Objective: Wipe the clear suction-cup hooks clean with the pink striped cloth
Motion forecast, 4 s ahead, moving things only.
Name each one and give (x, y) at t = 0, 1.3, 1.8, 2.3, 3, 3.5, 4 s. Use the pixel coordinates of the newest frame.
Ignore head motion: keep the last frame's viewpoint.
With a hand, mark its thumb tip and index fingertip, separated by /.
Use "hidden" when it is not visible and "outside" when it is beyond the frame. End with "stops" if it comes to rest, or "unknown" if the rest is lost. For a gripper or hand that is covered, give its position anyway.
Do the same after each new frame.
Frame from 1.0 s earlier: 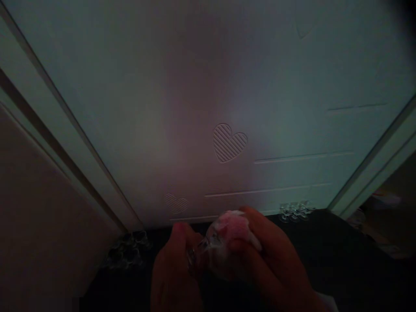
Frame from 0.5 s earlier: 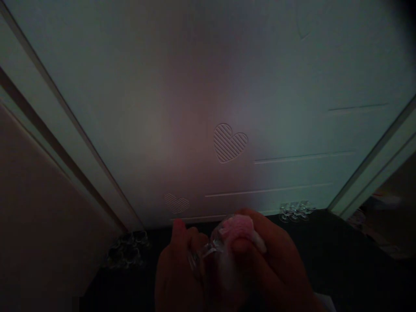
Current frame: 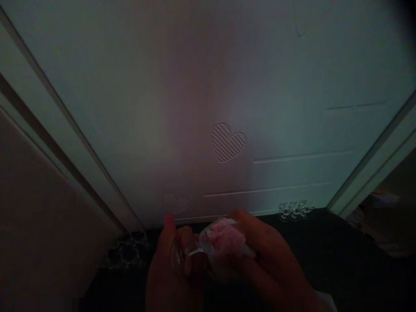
small clear stemmed glass: (198, 247) hidden hidden (215, 241) (225, 225) (220, 236) (215, 247)
pink and white striped cloth: (228, 245) (246, 244) (242, 246) (240, 247) (249, 244) (247, 245) (240, 250)
right hand: (220, 239)/(219, 258) (248, 219)/(233, 224) (235, 241)/(236, 257) (228, 245)/(234, 262) (241, 226)/(230, 226) (240, 238)/(229, 239) (229, 256)/(229, 260)

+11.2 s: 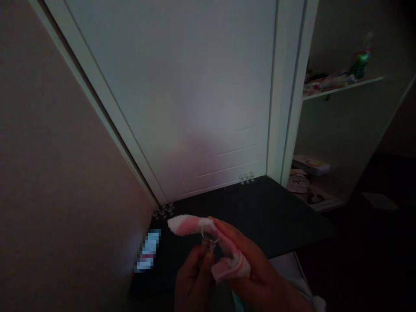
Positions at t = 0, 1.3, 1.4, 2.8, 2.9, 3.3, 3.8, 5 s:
small clear stemmed glass: (209, 238) (206, 239) (210, 245) (213, 245) (219, 250) (217, 249) (220, 242) (209, 230)
pink and white striped cloth: (220, 243) (217, 238) (216, 238) (217, 238) (215, 238) (211, 243) (224, 236) hidden
left hand: (212, 250)/(219, 254) (207, 248)/(211, 256) (212, 251)/(216, 257) (214, 250)/(219, 260) (221, 256)/(225, 265) (220, 260)/(227, 268) (216, 259)/(211, 243) (203, 250)/(200, 239)
right hand: (222, 272)/(215, 223) (229, 257)/(217, 223) (232, 257)/(218, 223) (233, 258)/(216, 222) (230, 256)/(216, 223) (224, 251)/(216, 228) (230, 235)/(226, 218) unknown

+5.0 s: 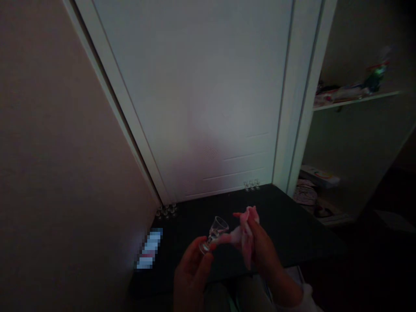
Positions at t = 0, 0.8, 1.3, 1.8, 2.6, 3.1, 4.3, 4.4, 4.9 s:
small clear stemmed glass: (215, 232) (211, 233) (215, 235) (218, 243) (219, 262) (217, 259) (219, 264) stops
pink and white striped cloth: hidden (234, 239) (238, 247) (236, 254) (232, 270) (232, 269) (233, 273) stops
left hand: (209, 250)/(205, 240) (205, 248)/(202, 240) (209, 248)/(208, 241) (213, 250)/(213, 244) (210, 256)/(214, 249) (211, 255)/(217, 252) (209, 267)/(213, 251) (210, 270)/(213, 251) (212, 271)/(210, 245)

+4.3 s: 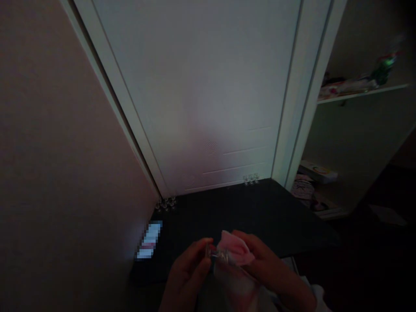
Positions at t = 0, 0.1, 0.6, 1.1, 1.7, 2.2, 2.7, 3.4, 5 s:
small clear stemmed glass: (220, 256) (221, 255) (222, 254) (217, 256) (217, 255) (220, 264) outside (223, 185) (210, 175)
pink and white striped cloth: (234, 264) (235, 264) (236, 263) (229, 260) (228, 263) (232, 278) outside (233, 189) (215, 181)
left hand: (210, 258)/(213, 242) (211, 261)/(213, 243) (212, 262)/(211, 237) (203, 240)/(207, 251) (206, 249)/(206, 241) (207, 269)/(209, 252) outside (215, 175)/(214, 178) (206, 179)/(207, 167)
right hand: (227, 258)/(227, 261) (227, 258)/(230, 261) (229, 256)/(229, 254) (221, 257)/(224, 264) (219, 259)/(224, 265) (223, 270)/(230, 273) outside (227, 188)/(228, 194) (215, 177)/(217, 179)

